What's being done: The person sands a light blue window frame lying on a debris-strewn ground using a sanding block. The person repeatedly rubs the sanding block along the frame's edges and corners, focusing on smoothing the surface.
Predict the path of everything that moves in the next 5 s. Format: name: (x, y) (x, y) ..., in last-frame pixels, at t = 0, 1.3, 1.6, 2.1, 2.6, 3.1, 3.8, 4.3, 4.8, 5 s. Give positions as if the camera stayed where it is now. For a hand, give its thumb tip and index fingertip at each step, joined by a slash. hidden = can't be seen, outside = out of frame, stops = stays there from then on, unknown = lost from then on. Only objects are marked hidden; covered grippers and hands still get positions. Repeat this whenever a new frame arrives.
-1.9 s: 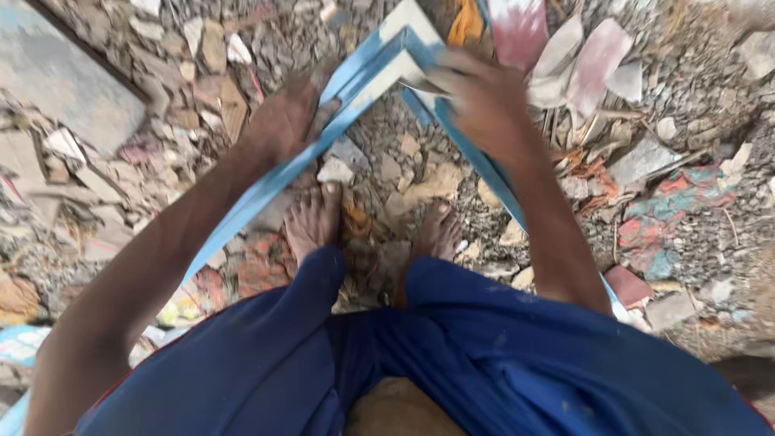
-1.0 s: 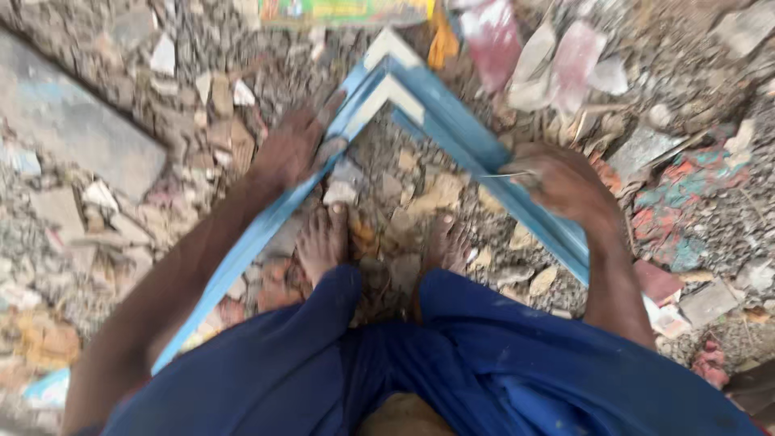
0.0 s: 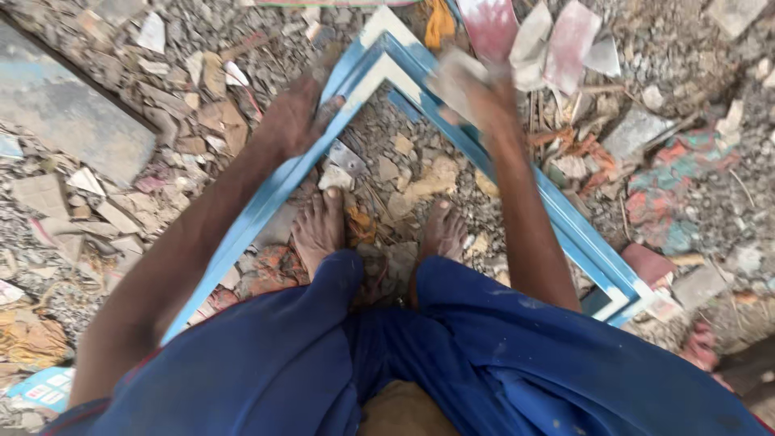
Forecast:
flat metal scraper blade: (458, 80) (365, 139) (293, 144) (325, 172) (394, 93) (399, 80) (322, 161) (307, 180) (331, 135) (351, 112)
left hand: (345, 104)/(334, 58) (371, 145)/(366, 130) (315, 154)/(317, 139) (311, 204)/(335, 182) (369, 112)/(392, 91) (363, 115)/(386, 92) (325, 159)/(342, 146) (303, 190)/(318, 163) (324, 138)/(350, 113) (334, 130)/(355, 119)
right hand: (455, 66)/(449, 70) (386, 143)/(372, 143) (444, 114)/(449, 97) (480, 149)/(504, 104) (479, 149)/(502, 105) (465, 160)/(499, 111) (475, 155)/(502, 116) (473, 160)/(500, 116) stops

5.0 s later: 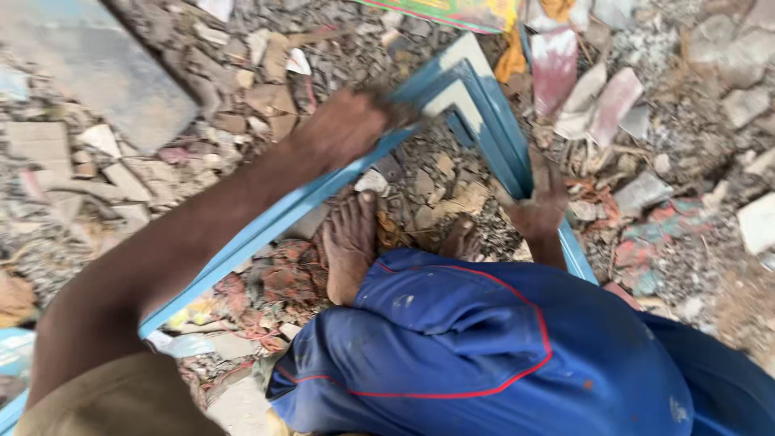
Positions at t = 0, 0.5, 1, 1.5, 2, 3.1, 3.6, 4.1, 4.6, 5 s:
flat metal scraper blade: (400, 116) (377, 113) (413, 68) (266, 109) (252, 27) stops
reddish dusty sandpaper piece: (553, 70) (553, 70) (553, 70) (553, 70) (572, 77) (660, 175) (460, 27) (502, 117) (479, 68) (459, 37)
left hand: (369, 127)/(392, 119) (384, 108)/(409, 96) (396, 90)/(397, 77) (245, 108)/(253, 100) (365, 104)/(346, 58) (442, 69)/(441, 10) (387, 99)/(387, 57) (385, 98)/(382, 55) (381, 91)/(390, 43) (394, 84)/(389, 41)
right hand: (494, 181)/(531, 147) (495, 180)/(533, 141) (493, 178)/(530, 141) (513, 130)/(540, 105) (575, 82)/(585, 63) (616, 166)/(606, 148) (431, 58)/(447, 24) (449, 115)/(459, 82) (447, 83)/(452, 56) (438, 81)/(454, 35)

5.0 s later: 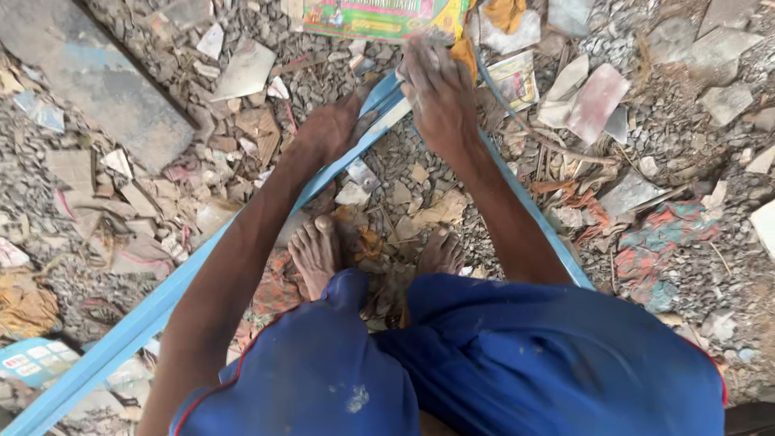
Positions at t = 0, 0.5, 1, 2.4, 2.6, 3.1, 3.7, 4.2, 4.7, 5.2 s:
reddish dusty sandpaper piece: (424, 63) (457, 106) (454, 114) (457, 115) (432, 69) (452, 117) (450, 111) (432, 63) (411, 86) (391, 107)
left hand: (376, 110)/(372, 75) (368, 110)/(371, 82) (378, 118)/(367, 69) (376, 115)/(368, 86) (377, 116)/(361, 92) (364, 129)/(358, 99) (366, 125)/(360, 93) (368, 104)/(356, 51) (368, 101)/(350, 43) (357, 110)/(343, 59)
right hand: (419, 106)/(427, 64) (420, 107)/(432, 74) (427, 144)/(447, 93) (415, 81)/(429, 49) (408, 88)/(416, 47) (405, 102)/(421, 70) (402, 102)/(415, 69) (396, 85)/(414, 49) (362, 104)/(402, 51) (352, 129)/(394, 65)

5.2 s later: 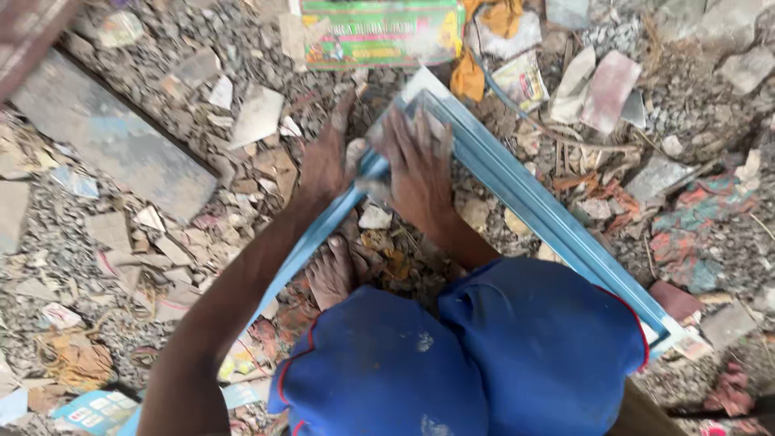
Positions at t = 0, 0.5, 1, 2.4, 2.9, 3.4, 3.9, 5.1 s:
reddish dusty sandpaper piece: (400, 131) (397, 130) (396, 130) (404, 102) (415, 85) (454, 116) (440, 99) (499, 160)
left hand: (365, 137)/(344, 89) (358, 131)/(343, 84) (357, 126)/(340, 79) (354, 118)/(345, 78) (355, 121)/(350, 86) (366, 126)/(372, 109) (365, 126)/(369, 115) (401, 125)/(394, 70)
right hand: (363, 154)/(396, 87) (355, 155)/(399, 82) (366, 155)/(398, 92) (364, 134)/(399, 80) (374, 124)/(405, 64) (424, 123)/(434, 79) (425, 120)/(428, 94) (497, 183)/(508, 141)

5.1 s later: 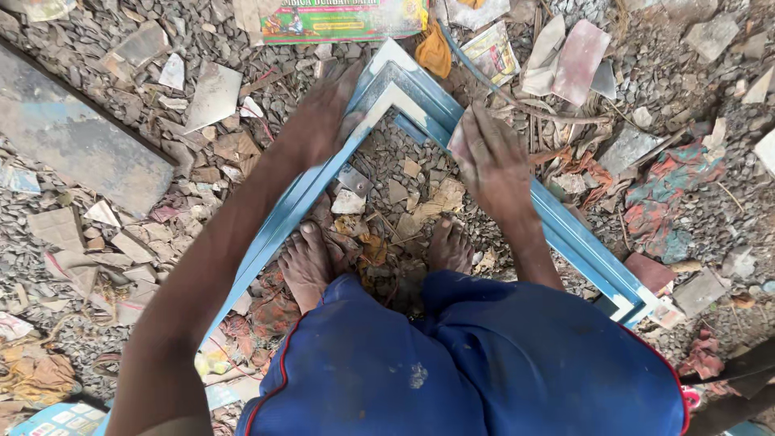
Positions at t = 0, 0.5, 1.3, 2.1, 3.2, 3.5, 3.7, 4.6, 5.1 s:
reddish dusty sandpaper piece: (472, 139) (476, 146) (440, 141) (448, 149) (417, 127) (398, 112) (414, 123) (420, 123) (437, 145)
left hand: (370, 105)/(360, 47) (378, 95)/(374, 44) (360, 121)/(354, 74) (355, 131)/(352, 81) (356, 128)/(352, 91) (361, 119)/(352, 85) (360, 119)/(351, 92) (356, 116)/(348, 86) (360, 113)/(350, 78)
right hand: (472, 164)/(481, 119) (453, 155)/(458, 122) (435, 151)/(415, 117) (429, 143)/(422, 114) (394, 134)/(389, 107) (397, 137)/(394, 109) (399, 133)/(403, 102) (397, 131)/(397, 109) (416, 143)/(412, 114)

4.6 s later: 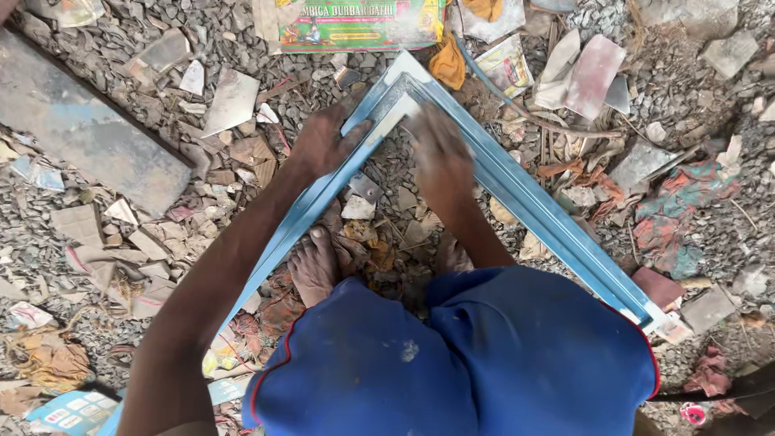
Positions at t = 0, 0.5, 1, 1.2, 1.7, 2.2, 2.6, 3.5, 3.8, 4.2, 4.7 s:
reddish dusty sandpaper piece: (434, 131) (450, 152) (429, 134) (462, 158) (445, 138) (516, 160) (387, 129) (374, 161) (386, 151) (389, 142) (378, 157)
left hand: (371, 123)/(364, 93) (375, 120)/(366, 85) (375, 119)/(365, 84) (384, 120)/(375, 74) (397, 111)/(395, 55) (431, 150)/(463, 118) (345, 217)/(333, 164) (327, 117)/(330, 106) (331, 120)/(332, 93) (327, 125)/(327, 96) (330, 125)/(335, 95)
right hand: (411, 138)/(411, 116) (429, 150)/(426, 122) (436, 157)/(422, 136) (440, 163)/(433, 144) (443, 152)/(423, 134) (506, 169)/(503, 140) (385, 135)/(381, 104) (373, 147)/(380, 117) (379, 150)/(385, 120) (376, 151)/(379, 118) (388, 154)/(383, 122)

